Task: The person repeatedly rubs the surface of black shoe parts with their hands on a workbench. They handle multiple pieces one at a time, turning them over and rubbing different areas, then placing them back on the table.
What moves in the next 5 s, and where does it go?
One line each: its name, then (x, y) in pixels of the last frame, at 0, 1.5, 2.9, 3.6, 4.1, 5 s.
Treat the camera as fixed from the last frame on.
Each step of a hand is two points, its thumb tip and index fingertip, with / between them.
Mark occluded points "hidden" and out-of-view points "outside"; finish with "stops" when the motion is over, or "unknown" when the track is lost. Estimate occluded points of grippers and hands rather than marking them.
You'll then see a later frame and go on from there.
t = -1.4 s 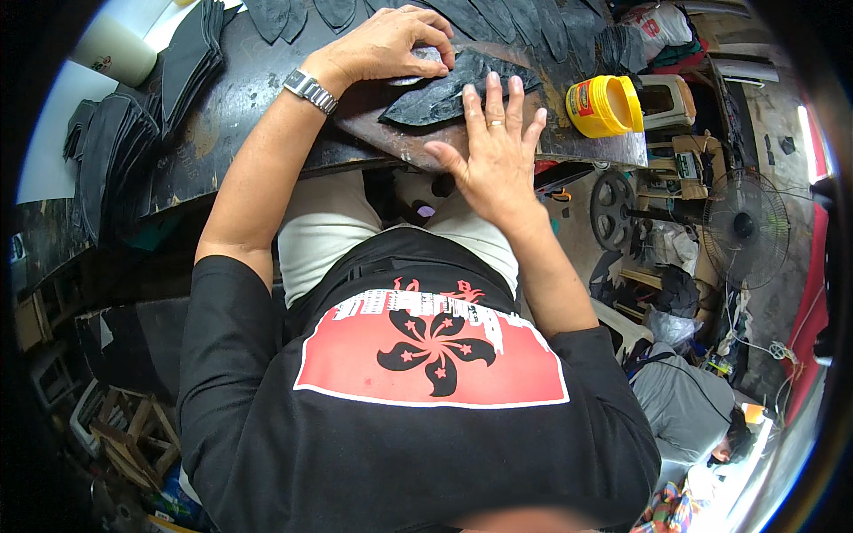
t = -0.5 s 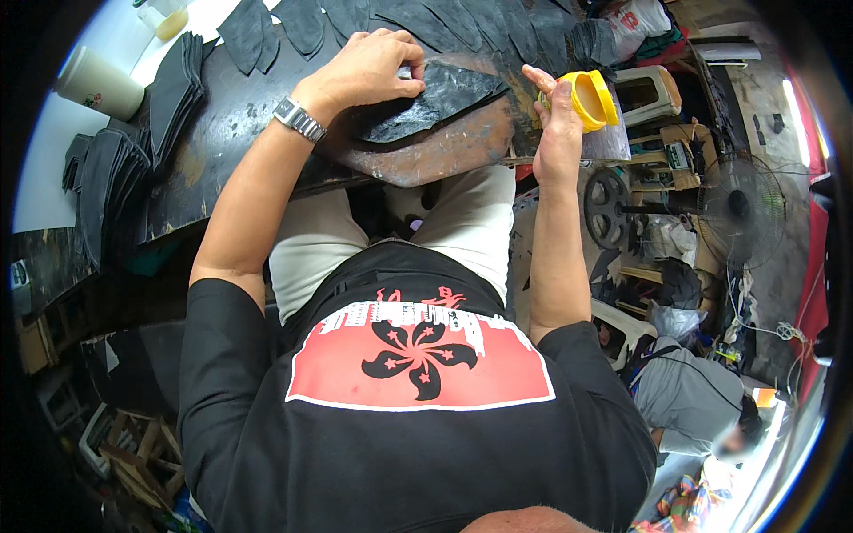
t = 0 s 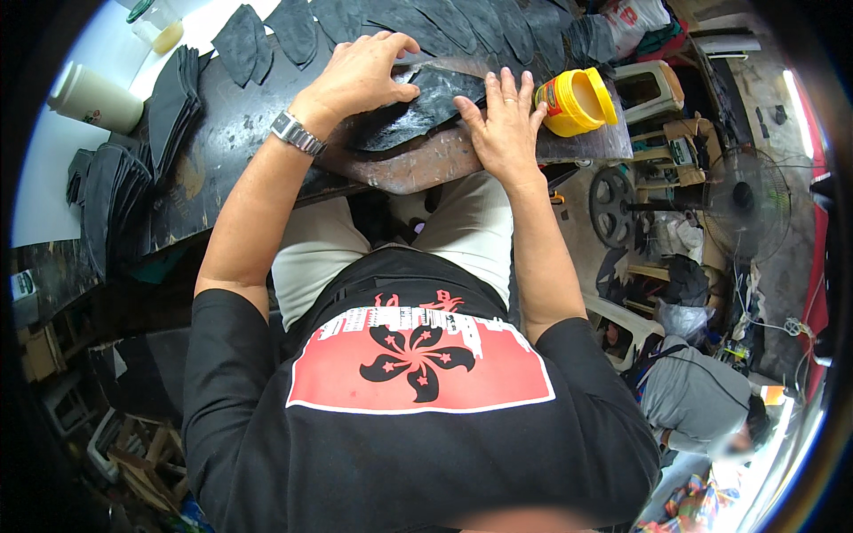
black leather shoe piece: (426, 105) (450, 91) (475, 25) (514, 50) (542, 36) (542, 36)
left hand: (407, 85)/(413, 47) (420, 95)/(442, 86) outside (548, 22)/(523, 8) (435, 86)/(444, 59) (388, 154)/(387, 121)
right hand: (452, 103)/(490, 75) (545, 93)/(543, 58) (522, 131)/(526, 95) (513, 148)/(510, 118) (504, 128)/(515, 101) (578, 108)/(593, 123)

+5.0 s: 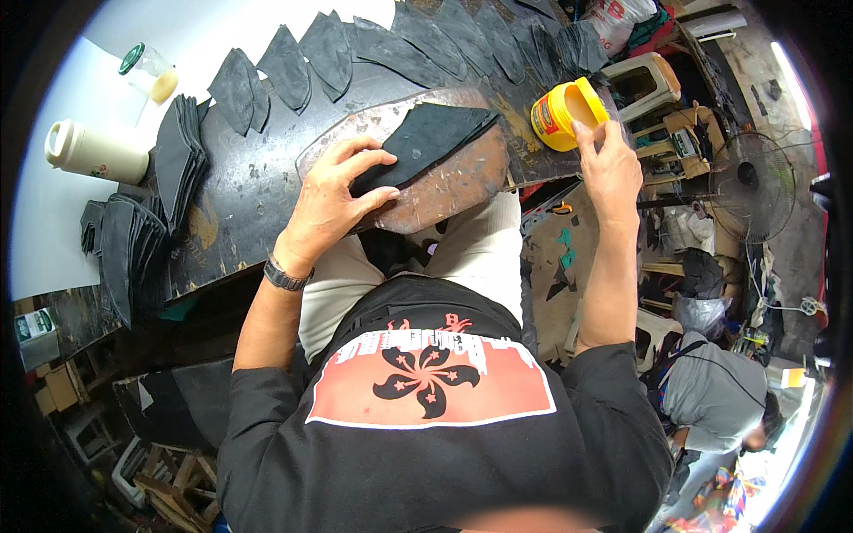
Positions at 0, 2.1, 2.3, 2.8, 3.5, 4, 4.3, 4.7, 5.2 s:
left hand: (391, 193)/(387, 160) (383, 191)/(382, 170) (384, 187)/(382, 166) (384, 186)/(381, 166) (374, 177)/(369, 142) (387, 112)/(411, 113) (392, 117)/(414, 111) (400, 119)/(416, 118) (392, 117)/(414, 115)
right hand: (573, 124)/(590, 136) (416, 161)/(447, 107) (416, 156)/(449, 99) (405, 170)/(414, 109) (386, 205)/(388, 139) (386, 202)/(377, 152) (378, 221)/(361, 175) (400, 207)/(435, 132) (400, 215)/(411, 143)

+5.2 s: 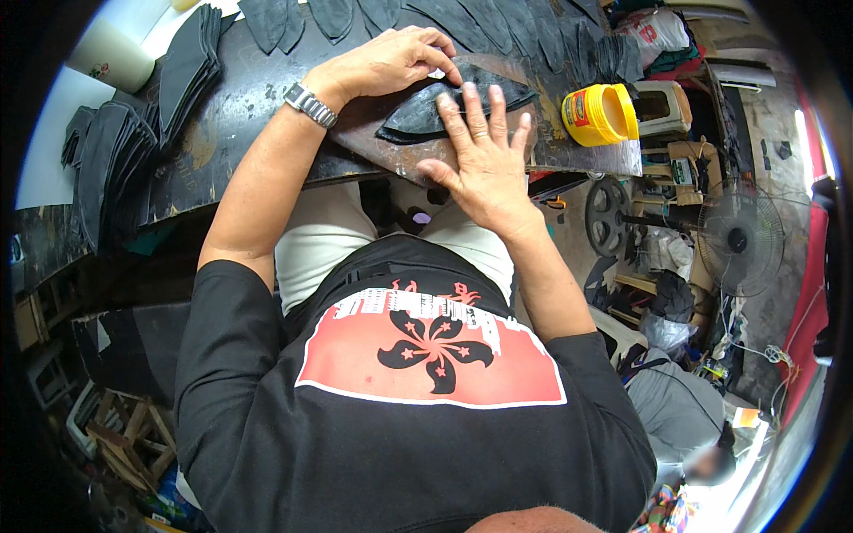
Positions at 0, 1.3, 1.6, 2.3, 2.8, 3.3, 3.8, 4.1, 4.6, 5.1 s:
black leather shoe piece: (450, 104) (482, 96) (504, 94) (553, 18) (532, 33) (550, 37) stops
stack of black leather shoe pieces: hidden (455, 108) (455, 108) (455, 108) (455, 108) (464, 101) (475, 102) (474, 103) (463, 100) (464, 99)
left hand: (428, 70)/(451, 75) (468, 79)/(478, 75) (483, 81)/(505, 69) outside outside (465, 113)/(473, 73) (439, 141)/(453, 119) (435, 140)/(447, 105) (433, 134)/(446, 75) (438, 127)/(458, 71)
right hand: (416, 169)/(443, 100) (572, 123)/(582, 94) (565, 125)/(570, 85) (532, 125)/(549, 90) (527, 126)/(544, 94) (508, 111)/(546, 87) (582, 110)/(596, 96) (536, 134)/(557, 81) (505, 110)/(513, 51) (497, 110)/(494, 47)

